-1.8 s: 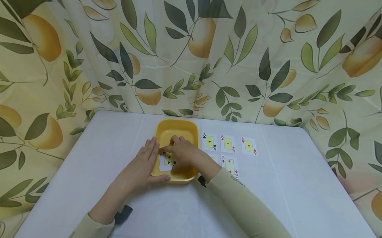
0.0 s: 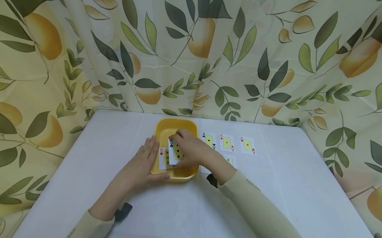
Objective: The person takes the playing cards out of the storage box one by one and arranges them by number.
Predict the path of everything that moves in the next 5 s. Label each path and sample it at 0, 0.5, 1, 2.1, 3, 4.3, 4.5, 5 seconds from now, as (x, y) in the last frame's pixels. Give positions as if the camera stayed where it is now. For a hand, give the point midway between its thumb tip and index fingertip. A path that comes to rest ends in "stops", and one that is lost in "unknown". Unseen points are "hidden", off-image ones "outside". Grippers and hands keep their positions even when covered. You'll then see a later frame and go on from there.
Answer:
three of spades playing card: (177, 151) (189, 153) (202, 158) (213, 177) (211, 187) (211, 191) stops
right hand: (179, 153) (192, 154) (203, 157) (213, 176) (211, 186) (200, 160) (189, 156) (173, 160)

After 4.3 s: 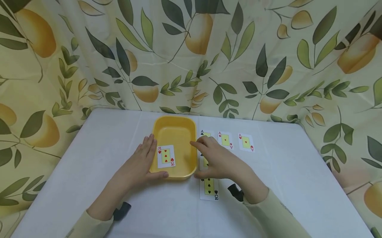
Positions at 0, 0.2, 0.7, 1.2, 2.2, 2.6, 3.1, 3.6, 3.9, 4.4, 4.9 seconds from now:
three of hearts playing card: (166, 156) (166, 156) (166, 156) (164, 158) (164, 161) (165, 159) (176, 151) (190, 152) (197, 154) (211, 160) (222, 170)
right hand: (199, 159) (187, 154) (172, 158) (166, 160) (167, 160) (167, 161) (179, 151) (192, 153) (199, 155) (212, 160) (223, 170)

